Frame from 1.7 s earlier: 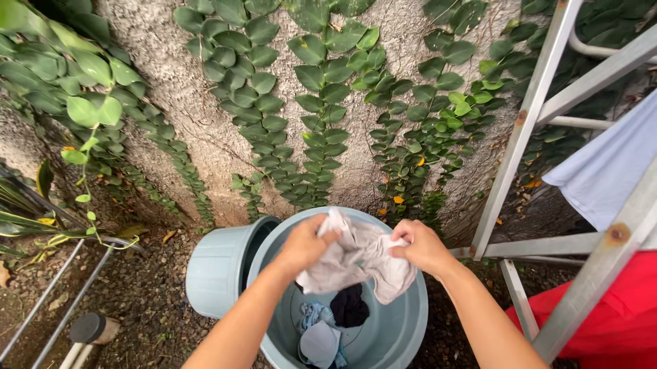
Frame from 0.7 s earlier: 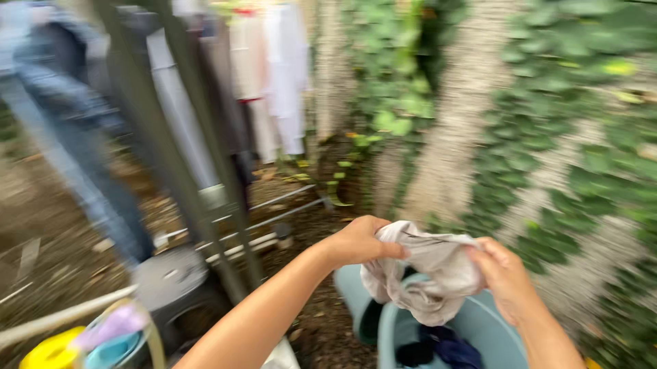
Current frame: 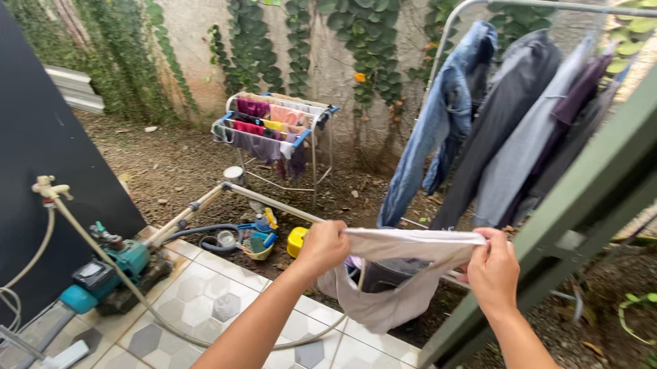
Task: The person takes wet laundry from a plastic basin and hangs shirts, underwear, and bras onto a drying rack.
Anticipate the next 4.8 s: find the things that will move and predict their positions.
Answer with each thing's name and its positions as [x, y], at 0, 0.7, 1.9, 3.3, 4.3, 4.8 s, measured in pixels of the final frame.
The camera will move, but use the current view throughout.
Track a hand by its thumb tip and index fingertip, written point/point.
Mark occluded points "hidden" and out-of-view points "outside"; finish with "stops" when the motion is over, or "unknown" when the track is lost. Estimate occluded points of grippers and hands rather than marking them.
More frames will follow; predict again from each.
light beige underwear: [395, 272] [314, 223] outside hidden hidden hidden
left hand: [342, 229]/[341, 228] [251, 193]/[255, 191] outside unknown
right hand: [477, 246]/[472, 239] [391, 229]/[388, 213] outside unknown

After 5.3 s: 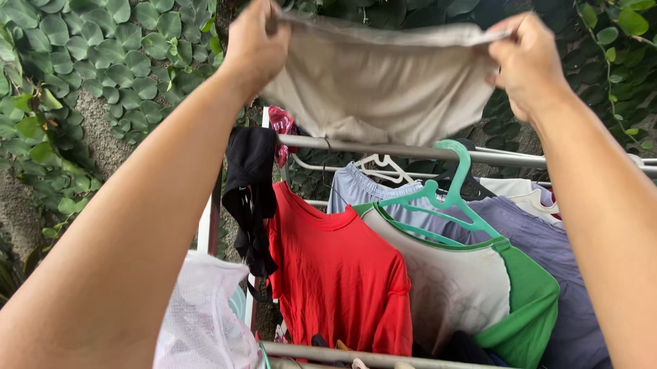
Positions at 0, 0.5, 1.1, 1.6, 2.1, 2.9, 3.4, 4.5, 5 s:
light beige underwear: [380, 82] [377, 137] [336, 165] stops
small black sock: hidden hidden hidden [171, 355] [171, 355] [171, 355] [171, 355] [136, 284] outside
black underwear: hidden hidden hidden [185, 363] [185, 363] [205, 359] [143, 327] [70, 306] outside
left hand: [283, 25]/[277, 28] [298, 91]/[290, 91] [222, 198]/[226, 193] outside [59, 365]/[60, 368] [141, 359]/[147, 362] [133, 331]/[127, 334] [77, 300]/[71, 309] outside/[8, 268]
right hand: [491, 45]/[493, 32] [482, 91]/[479, 86] [324, 206]/[317, 197] outside [156, 337]/[156, 337] outside [167, 318]/[166, 320] [134, 281]/[140, 268] outside

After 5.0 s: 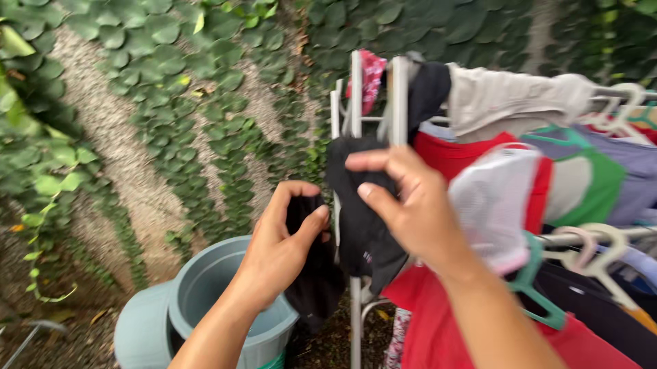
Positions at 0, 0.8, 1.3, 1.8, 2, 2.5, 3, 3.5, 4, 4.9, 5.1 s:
small black sock: [364, 215] outside outside [573, 103] [633, 95] stops
black underwear: [311, 261] outside outside [639, 114] outside outside outside outside outside outside outside
left hand: [324, 211]/[317, 196] outside outside [625, 81]/[639, 74] outside outside outside/[653, 93] outside outside outside outside
right hand: [364, 190]/[354, 167] outside outside [586, 83]/[575, 87] [636, 68]/[620, 70] outside outside outside outside outside outside

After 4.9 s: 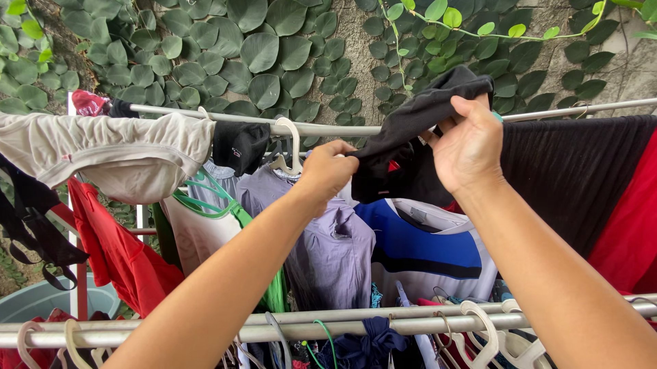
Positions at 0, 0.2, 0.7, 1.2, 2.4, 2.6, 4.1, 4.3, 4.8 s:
black underwear: [416, 138] [389, 166] [347, 201] [392, 201] [377, 86] [377, 140] hidden hidden hidden
left hand: [356, 161]/[361, 156] [327, 150]/[335, 150] [372, 119]/[380, 131] [332, 147]/[337, 157] [327, 103]/[304, 81] [325, 149]/[314, 154] outside outside outside
right hand: [462, 102]/[456, 76] [449, 116]/[440, 112] [402, 150]/[393, 141] [466, 102]/[447, 102] [442, 99]/[439, 85] [450, 147]/[436, 139] outside outside outside

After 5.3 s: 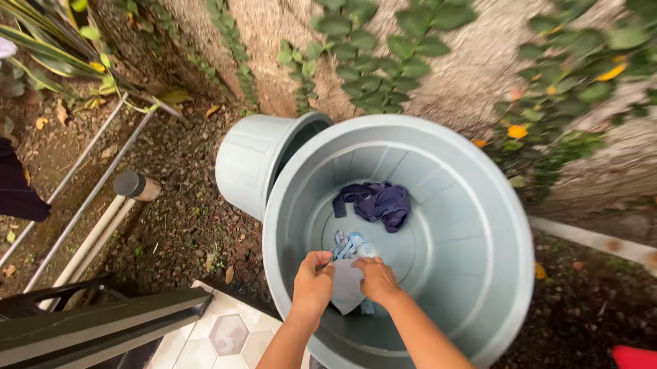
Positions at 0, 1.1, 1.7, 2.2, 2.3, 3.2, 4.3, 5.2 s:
light blue bra: [347, 279] [346, 248] [328, 227] outside hidden hidden hidden hidden
navy blue bra: [378, 203] [378, 200] [410, 202] outside outside hidden hidden hidden
left hand: [330, 265]/[330, 257] [343, 233]/[346, 236] [341, 226]/[339, 227] unknown
right hand: [364, 283]/[354, 266] [395, 224]/[389, 218] [447, 186]/[439, 180] unknown

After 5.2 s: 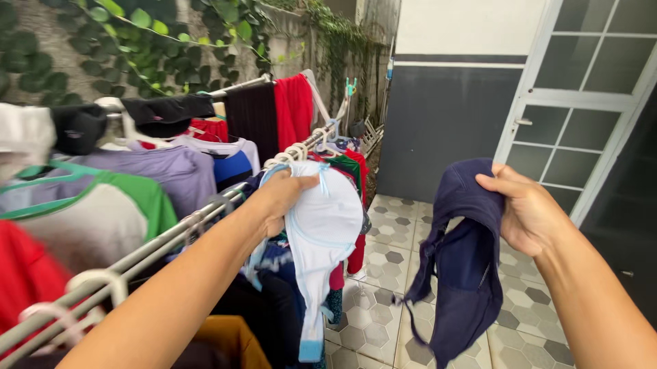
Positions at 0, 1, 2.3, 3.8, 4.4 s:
light blue bra: [320, 220] [332, 92] [253, 78] [249, 88] [250, 93]
navy blue bra: [467, 251] [393, 96] [217, 110] [224, 106] [220, 96]
left hand: [318, 179]/[325, 181] [332, 65]/[326, 67] [249, 55]/[244, 57] [245, 67]/[240, 69] [244, 73]/[241, 74]
right hand: [484, 176]/[474, 171] [390, 59]/[383, 48] [208, 84]/[205, 66] [215, 88]/[208, 89] [214, 63]/[209, 62]

